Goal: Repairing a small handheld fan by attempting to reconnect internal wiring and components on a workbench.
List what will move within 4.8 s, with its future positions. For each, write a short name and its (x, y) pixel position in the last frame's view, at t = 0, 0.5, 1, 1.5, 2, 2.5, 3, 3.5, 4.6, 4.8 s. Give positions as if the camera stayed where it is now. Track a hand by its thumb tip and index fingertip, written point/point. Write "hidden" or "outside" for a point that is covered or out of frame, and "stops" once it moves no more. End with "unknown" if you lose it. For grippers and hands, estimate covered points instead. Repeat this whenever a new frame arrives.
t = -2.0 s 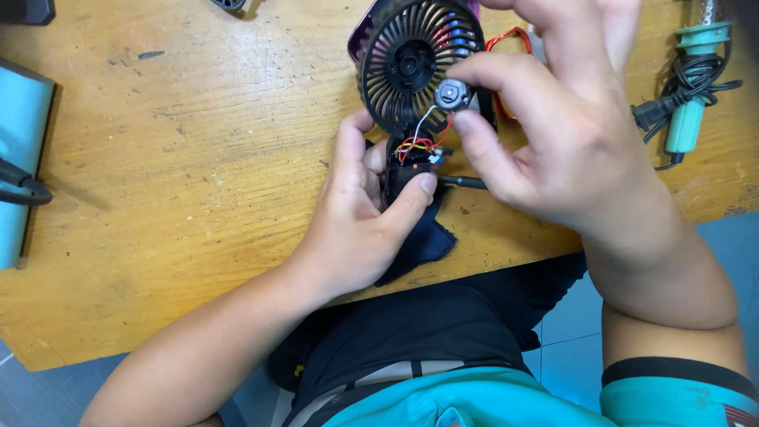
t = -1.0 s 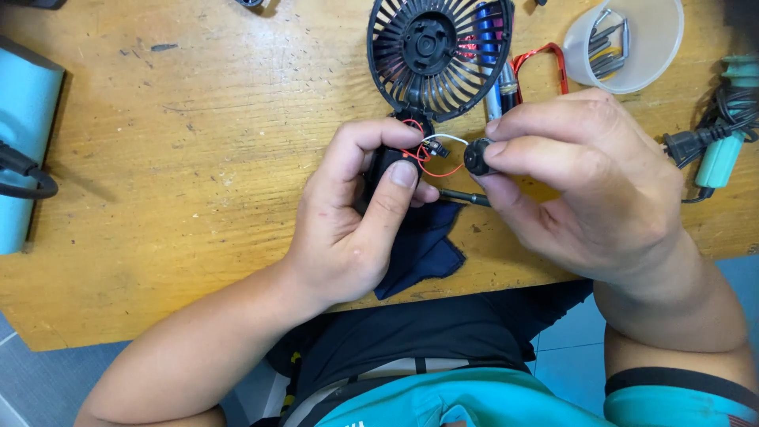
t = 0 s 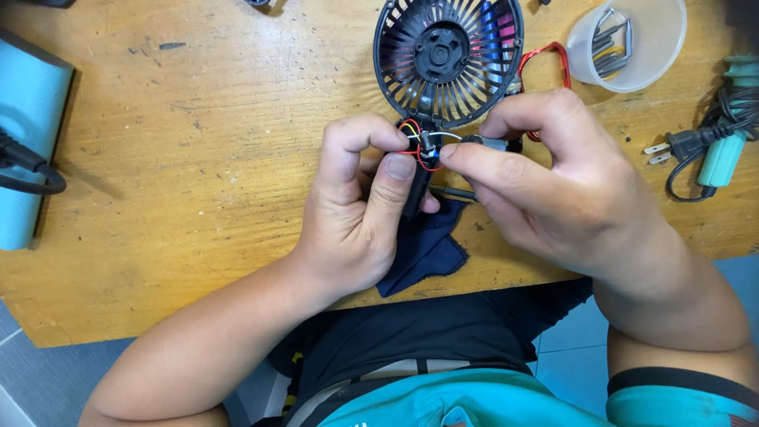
black fan housing with round grille: (440, 66) (438, 72) (434, 75) (436, 78) (430, 78) (415, 81) (418, 84) (464, 110) (428, 86) (413, 75)
small silver DC motor: (491, 146) (494, 141) (497, 142) (491, 158) (492, 148) (495, 127) hidden hidden hidden hidden
black rectangular battery: (416, 190) (418, 196) (422, 197) (427, 202) (430, 207) (442, 209) (444, 203) (470, 203) (447, 208) (440, 202)
small blue-tipped switch with wires: (429, 147) (426, 151) (425, 153) (432, 162) (438, 167) (446, 167) (454, 161) (485, 170) (458, 160) (448, 156)
left hand: (406, 164)/(398, 147) (400, 163)/(393, 149) (404, 168)/(397, 152) (410, 176)/(406, 160) (410, 183)/(412, 171) (431, 193)/(423, 163) (432, 196)/(404, 151) (465, 202)/(451, 153) (439, 205)/(416, 153) (426, 198)/(392, 129)
right hand: (476, 163)/(449, 151) (488, 153)/(444, 156) (493, 151)/(443, 152) (446, 190)/(450, 172) (456, 193)/(449, 155) (458, 182)/(456, 156) (472, 170)/(473, 156) (495, 180)/(491, 164) (472, 169)/(475, 152) (496, 146)/(498, 115)

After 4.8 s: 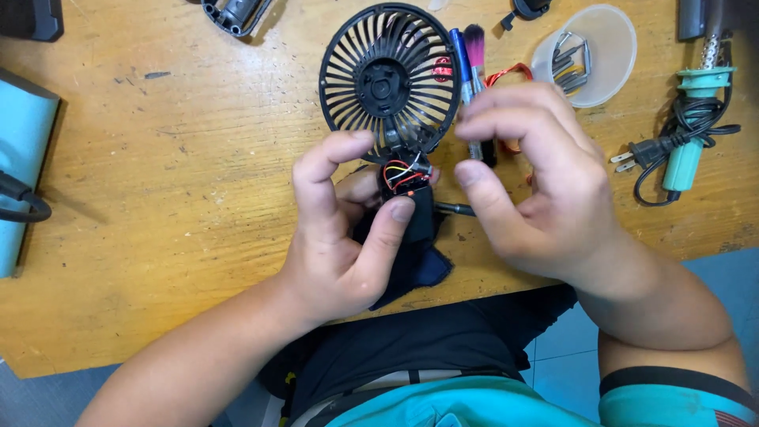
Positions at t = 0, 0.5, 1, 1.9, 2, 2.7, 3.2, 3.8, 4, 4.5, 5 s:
black fan housing with round grille: (385, 97) (380, 86) (421, 128) (384, 83) (386, 82) (411, 125) stops
small silver DC motor: hidden (480, 150) (474, 142) (511, 171) (535, 173) (523, 211) (458, 163) (428, 146) (414, 153) (411, 121) (416, 147)
black rectangular battery: (416, 212) (402, 194) (422, 216) (415, 202) (415, 205) (441, 223) (414, 224) (414, 209) (413, 213) (423, 224) (431, 226)
small blue-tipped switch with wires: (421, 170) (420, 167) (446, 197) (450, 166) (472, 174) (462, 255) (448, 232) (456, 193) (462, 180) (464, 188) (470, 198)
left hand: (403, 209)/(368, 146) (411, 187)/(296, 74) (433, 213)/(420, 153) (402, 190)/(419, 150) (396, 177)/(408, 157) (453, 235)/(463, 168) (430, 240)/(437, 195) (433, 236)/(435, 175) (433, 235)/(434, 175) (447, 245)/(445, 188) (453, 249)/(448, 198)
right hand: (465, 159)/(465, 131) (463, 172)/(460, 117) (471, 159)/(487, 112) (521, 197)/(530, 143) (542, 197)/(552, 140) (543, 235)/(542, 174) (464, 171)/(449, 144) (450, 225)/(467, 173) (466, 195)/(471, 171) (479, 210)/(483, 184) (474, 205)/(492, 201)

